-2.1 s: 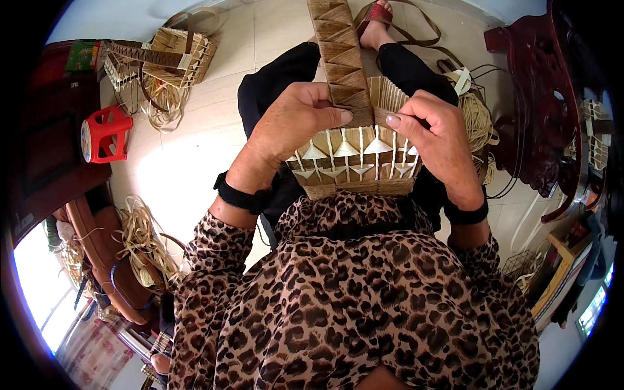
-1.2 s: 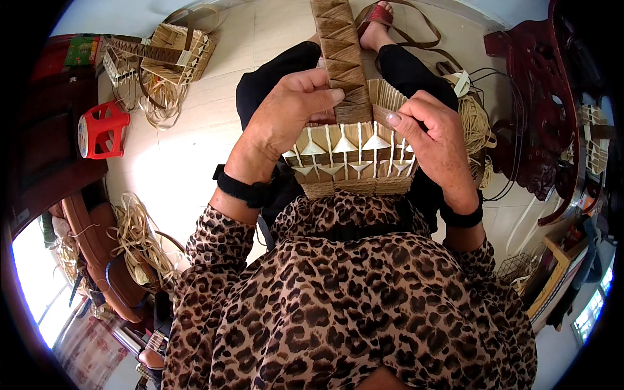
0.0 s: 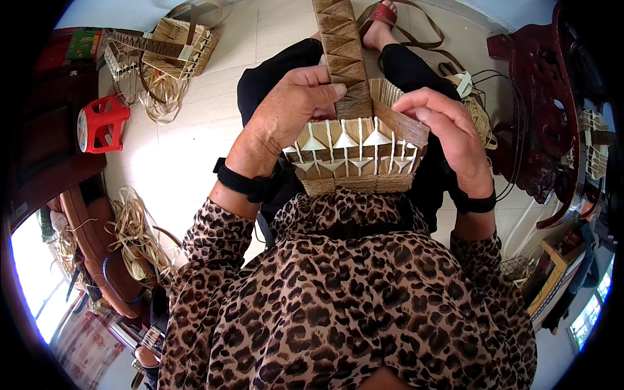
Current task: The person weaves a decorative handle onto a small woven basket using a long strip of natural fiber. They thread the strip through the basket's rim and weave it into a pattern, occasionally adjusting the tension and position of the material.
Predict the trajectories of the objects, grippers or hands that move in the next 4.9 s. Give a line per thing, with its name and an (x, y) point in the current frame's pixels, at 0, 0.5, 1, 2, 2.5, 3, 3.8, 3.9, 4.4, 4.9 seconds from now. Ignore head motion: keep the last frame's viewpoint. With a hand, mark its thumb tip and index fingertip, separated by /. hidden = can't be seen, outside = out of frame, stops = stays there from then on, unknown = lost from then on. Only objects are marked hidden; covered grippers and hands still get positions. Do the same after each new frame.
brown fiber strip: (402, 125) (401, 108) (405, 116) (405, 130) (401, 127) (377, 106) (387, 98) (396, 98) (408, 110) (401, 110)
left hand: (344, 84)/(356, 81) (345, 83)/(355, 84) (343, 81)/(355, 82) (349, 86)/(359, 88) (349, 83)/(358, 88) (350, 83)/(358, 89) (350, 102)/(363, 87) (350, 104)/(362, 90) (353, 105)/(362, 91) (331, 112)/(355, 92)
right hand: (413, 111)/(399, 107) (397, 113)/(392, 106) (395, 118)/(389, 109) (397, 133)/(391, 119) (396, 121)/(385, 107) (377, 114)/(376, 105) (390, 96)/(389, 98) (395, 98)/(393, 101) (396, 137)/(404, 104) (403, 116)/(397, 100)

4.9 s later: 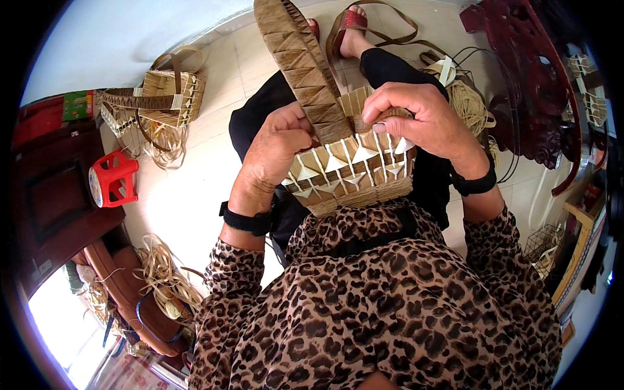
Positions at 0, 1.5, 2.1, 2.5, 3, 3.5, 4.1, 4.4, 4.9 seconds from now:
small woven basket with brown handle: (349, 161) (340, 126) (349, 126) (350, 128) (339, 128) (330, 141) (324, 138) (325, 136) (343, 130)
brown fiber strip: (375, 119) (369, 177) (362, 204) (365, 212) (369, 215) (381, 196) (382, 184) (381, 191) (376, 159)
left hand: (312, 138)/(331, 112) (304, 142)/(309, 156) (297, 166)/(305, 153) (306, 170)/(308, 177) (313, 179)/(310, 183) (313, 161)/(313, 160) (316, 170)/(315, 164) (325, 171)/(319, 164) (308, 169)/(296, 163)
right hand: (379, 125)/(370, 110) (369, 180)/(363, 169) (366, 203)/(365, 195) (371, 210)/(366, 201) (377, 214)/(368, 206) (375, 197)/(364, 186) (374, 185)/(364, 177) (376, 193)/(364, 183) (392, 176)/(392, 162)

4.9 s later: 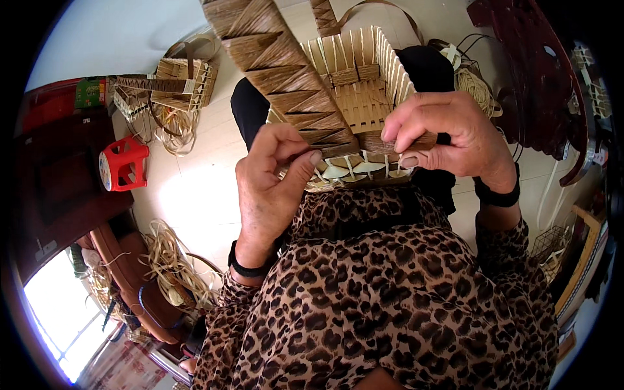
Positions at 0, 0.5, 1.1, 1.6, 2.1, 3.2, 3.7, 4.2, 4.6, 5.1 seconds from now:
small woven basket with brown handle: (353, 112) (355, 113) (350, 113) (357, 110) (347, 110) (344, 123) (343, 125) (343, 132) stops
brown fiber strip: (388, 143) (388, 131) (351, 122) (364, 146) (378, 134) (371, 147) (373, 145) (379, 147) (380, 148) (381, 131)
left hand: (314, 151)/(301, 145) (318, 157)/(309, 163) (314, 161)/(300, 167) (319, 166)/(311, 167) (324, 159)/(312, 163) (340, 153)/(330, 152) (340, 152)/(335, 148) (342, 149)/(344, 138) stops
right hand: (404, 162)/(405, 147) (409, 109)/(410, 103) (368, 106)/(353, 104) (386, 136)/(381, 137) (390, 144)/(386, 126) (375, 160)/(381, 150) (377, 157)/(380, 147) (376, 153)/(386, 144) (369, 149)/(381, 141) (378, 137)/(375, 128)

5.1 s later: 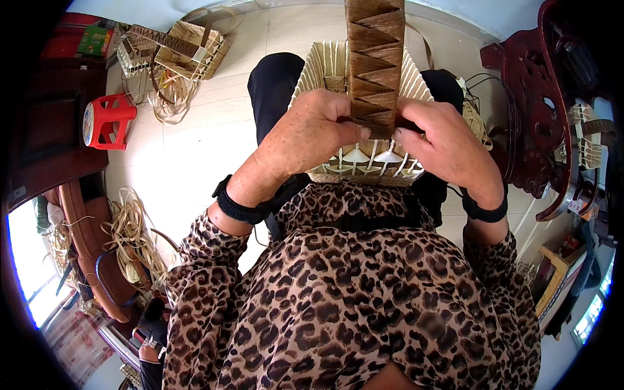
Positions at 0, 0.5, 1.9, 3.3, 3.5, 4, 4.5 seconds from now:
small woven basket with brown handle: (365, 121) (369, 117) (383, 108) (386, 99) (386, 100) (377, 106) (373, 106)
brown fiber strip: (406, 125) (392, 130) (389, 128) (389, 131) (388, 132) (384, 127) (383, 121)
left hand: (365, 132)/(363, 127) (353, 139)/(350, 132) (350, 136)/(345, 131) (353, 143)/(353, 130) (354, 144)/(354, 130) (340, 140)/(338, 130) (342, 141)/(336, 137)
right hand: (402, 130)/(400, 120) (393, 130)/(401, 130) (408, 125)/(408, 123) (409, 130)/(408, 131) (408, 130)/(407, 129) (407, 130)/(403, 122) (403, 122)/(394, 119)

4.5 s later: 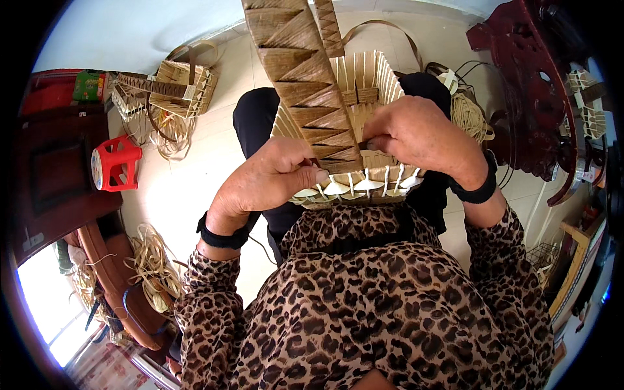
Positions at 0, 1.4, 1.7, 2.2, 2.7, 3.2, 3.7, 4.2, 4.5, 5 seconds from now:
small woven basket with brown handle: (349, 135) (353, 135) (375, 131) (465, 107) (489, 207) (457, 138) (360, 88) (363, 149) (357, 162) (359, 161)
brown fiber strip: (363, 145) hidden hidden hidden hidden hidden hidden hidden hidden (378, 109)
left hand: (323, 175)/(318, 171) (346, 147)/(338, 120) (217, 105)/(223, 96) (258, 105)/(255, 85) (331, 158)/(341, 103) (255, 109)/(248, 82) (202, 148)/(205, 133) (258, 142)/(261, 126) (319, 130)/(321, 111) (334, 123)/(340, 90)
right hand: (382, 143)/(373, 140) (366, 150)/(394, 151) (439, 72)/(437, 89) (548, 77)/(536, 83) (562, 100)/(550, 99) (550, 92)/(534, 87) (487, 51)/(463, 48) (381, 84)/(405, 107) (362, 112)/(376, 112) (384, 107)/(380, 100)

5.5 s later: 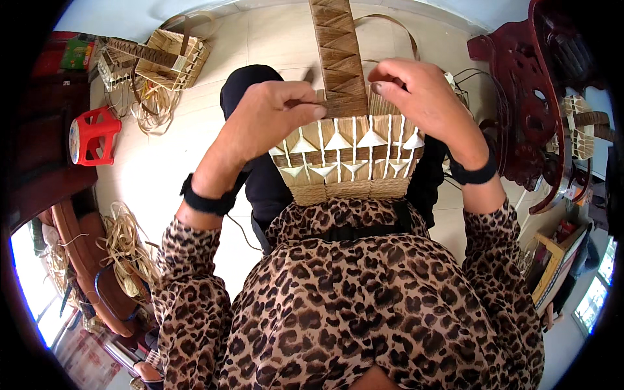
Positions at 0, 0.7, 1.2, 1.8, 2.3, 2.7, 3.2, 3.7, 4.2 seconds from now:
small woven basket with brown handle: (348, 151) (342, 141) (349, 144) (341, 143) (342, 148) (340, 149) (335, 149) stops
brown fiber strip: (320, 94) (384, 170) (401, 173) (380, 173) (348, 192) (343, 149) (350, 121) (353, 116) (351, 116)
left hand: (315, 115)/(312, 112) (370, 210)/(353, 196) (314, 129)/(315, 120) (309, 126)/(314, 118) (318, 113)/(329, 110) (331, 115)/(336, 113) (336, 118)/(338, 118) (333, 126)/(344, 117) (335, 117)/(347, 116)
right hand: (381, 84)/(380, 80) (386, 156)/(381, 142) (391, 162)/(388, 151) (379, 165)/(375, 158) (365, 188)/(365, 172) (367, 163)/(368, 145) (379, 128)/(370, 114) (382, 125)/(369, 108) (374, 121)/(362, 108)

